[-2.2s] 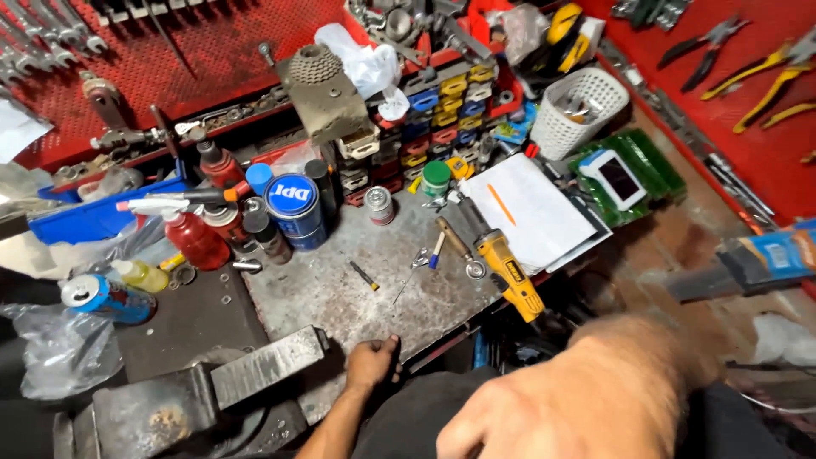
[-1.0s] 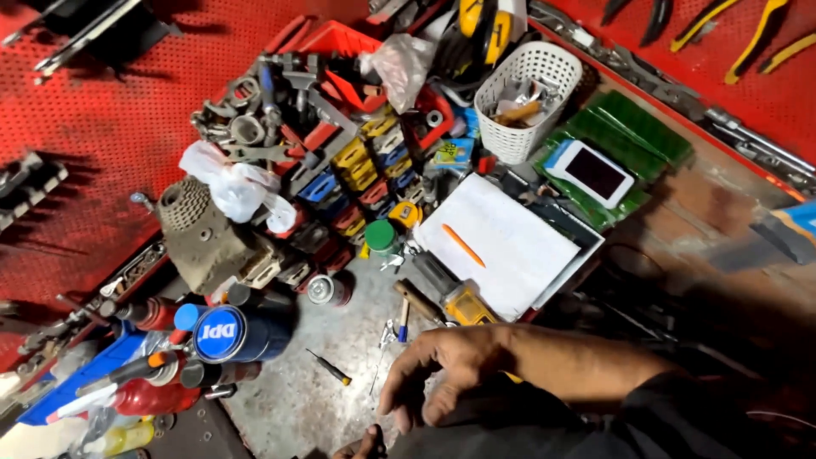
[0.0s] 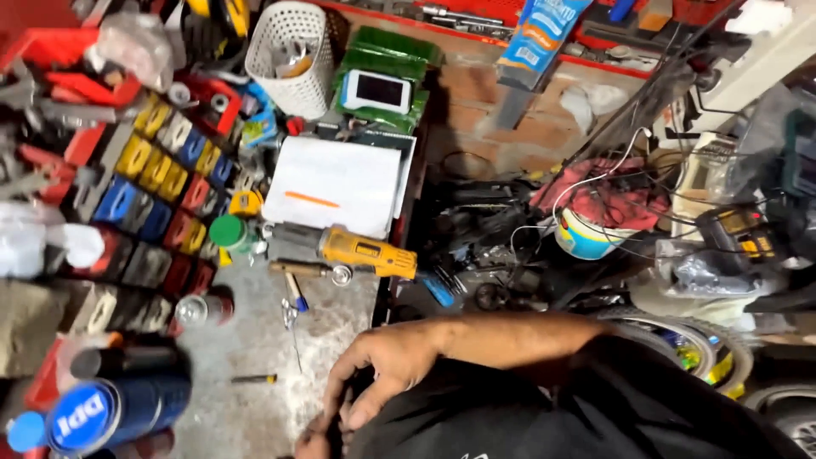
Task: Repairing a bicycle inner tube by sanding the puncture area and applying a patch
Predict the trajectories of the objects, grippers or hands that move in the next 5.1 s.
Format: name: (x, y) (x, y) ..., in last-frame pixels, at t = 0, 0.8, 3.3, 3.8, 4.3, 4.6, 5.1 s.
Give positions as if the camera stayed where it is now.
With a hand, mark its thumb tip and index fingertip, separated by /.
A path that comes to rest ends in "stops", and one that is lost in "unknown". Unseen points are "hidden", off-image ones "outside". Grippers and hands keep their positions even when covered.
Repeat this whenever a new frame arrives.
strip of tire patches: hidden hidden hidden hidden (333, 216) (343, 360) outside
right hand: (357, 421)/(331, 415) (297, 381)/(277, 380) (279, 5)/(274, 2) unknown

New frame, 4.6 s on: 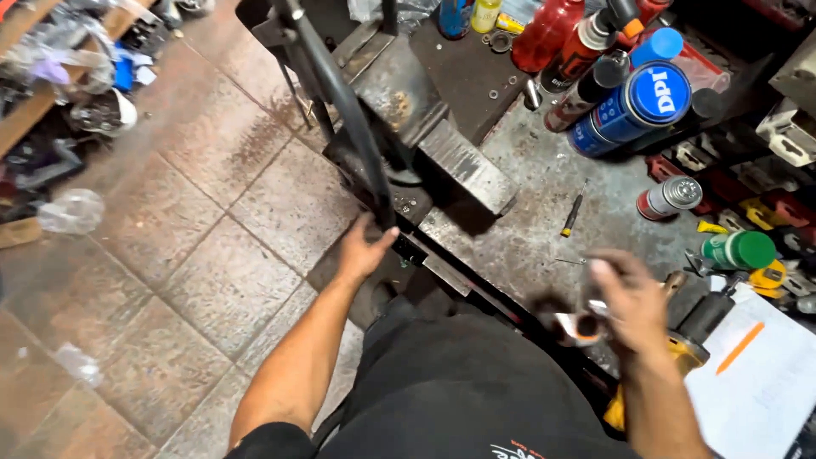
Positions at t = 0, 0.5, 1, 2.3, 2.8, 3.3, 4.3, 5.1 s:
round orange and black patch: hidden hidden hidden hidden (599, 295) (684, 310) (705, 305) (798, 361)
strip of tire patches: (580, 328) (458, 276) (452, 284) (509, 288) (589, 334) (645, 327) outside outside
left hand: (396, 232)/(371, 219) (386, 251)/(388, 236) (400, 257)/(420, 245) (469, 288)/(487, 239) (600, 299)/(595, 279) (688, 323)/(676, 306) (708, 317)/(712, 283) (804, 374)/(809, 322)
right hand: (592, 264)/(590, 252) (406, 256)/(429, 234) (407, 253)/(437, 225) (531, 256)/(520, 223) (623, 329)/(615, 311) (692, 336)/(682, 350) outside (797, 379)/(792, 370)

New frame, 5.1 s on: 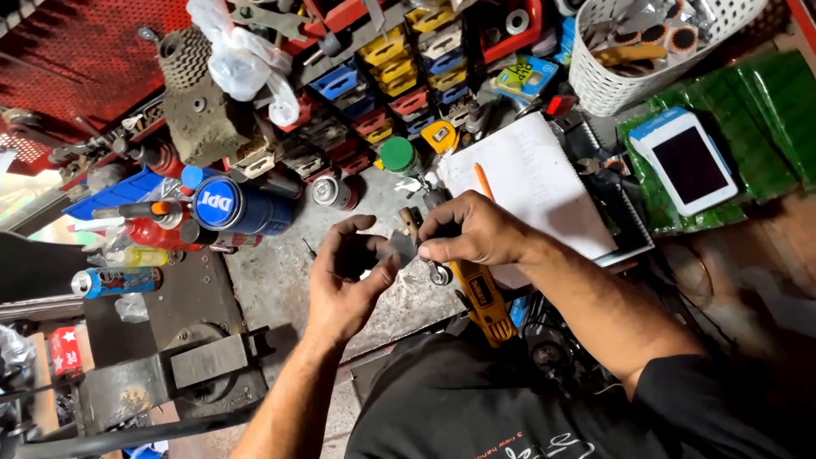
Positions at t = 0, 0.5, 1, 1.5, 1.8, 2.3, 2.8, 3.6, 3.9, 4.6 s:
round orange and black patch: (403, 247) (443, 248) (496, 233) (653, 258) (606, 275) (387, 439) outside outside (209, 444) (208, 387)
silver foil patch backing: (403, 247) (442, 248) (487, 227) outside hidden hidden hidden hidden hidden hidden
left hand: (400, 260)/(373, 224) (449, 250)/(442, 250) (485, 218)/(483, 224) (628, 37)/(622, 2) (554, 155)/(552, 115) outside/(313, 455) outside outside outside/(162, 458) (154, 406)/(163, 403)
right hand: (423, 250)/(418, 248) (444, 246)/(443, 251) (508, 238)/(502, 239) (658, 281)/(649, 272) (635, 284)/(613, 286) (383, 413)/(390, 418) outside (240, 436)/(237, 442) (213, 424)/(221, 435) (254, 383)/(256, 391)

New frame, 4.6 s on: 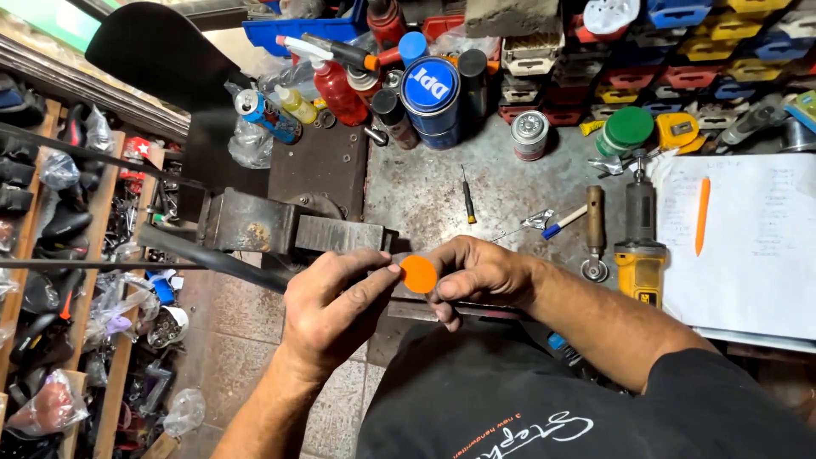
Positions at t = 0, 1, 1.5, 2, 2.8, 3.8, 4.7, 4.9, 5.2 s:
black bicycle inner tube: (223, 261) (223, 261) (276, 270) (245, 316) (182, 358) (184, 342) (176, 339) (179, 338) (184, 332)
round orange and black patch: (418, 274) (206, 381) (216, 389) (229, 335) (246, 281) (252, 387) (264, 372) (259, 372) (268, 364)
left hand: (390, 268)/(402, 270) (190, 393)/(190, 386) (202, 396)/(203, 394) (219, 341)/(217, 336) (237, 285)/(236, 281) (235, 395)/(242, 386) (245, 382)/(253, 367) (242, 384)/(263, 335) (254, 357)/(273, 320)
right hand: (443, 291)/(433, 298) (324, 340)/(329, 330) (318, 309)/(328, 288) (319, 375)/(326, 338) (297, 391)/(255, 356) (303, 397)/(266, 356) (301, 398)/(265, 360) (289, 402)/(261, 364) (287, 397)/(257, 353)

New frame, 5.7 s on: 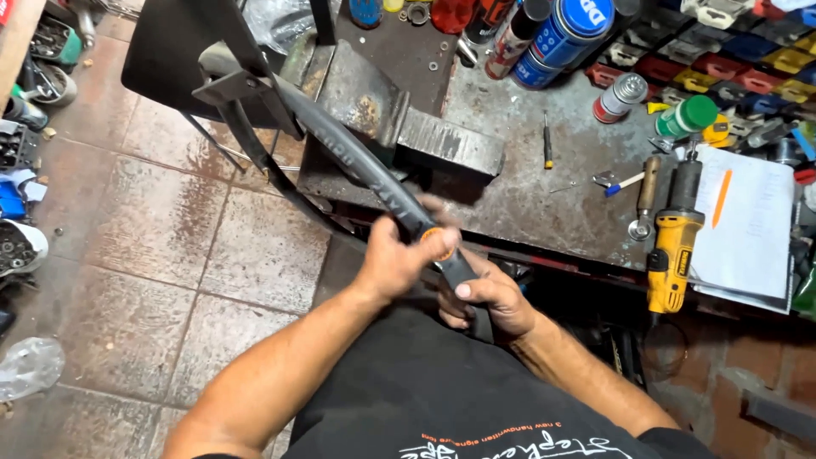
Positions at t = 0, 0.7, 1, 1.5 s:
left hand: (456, 235)/(438, 203) (456, 230)/(435, 193) (468, 238)/(442, 202) (468, 220)/(440, 175)

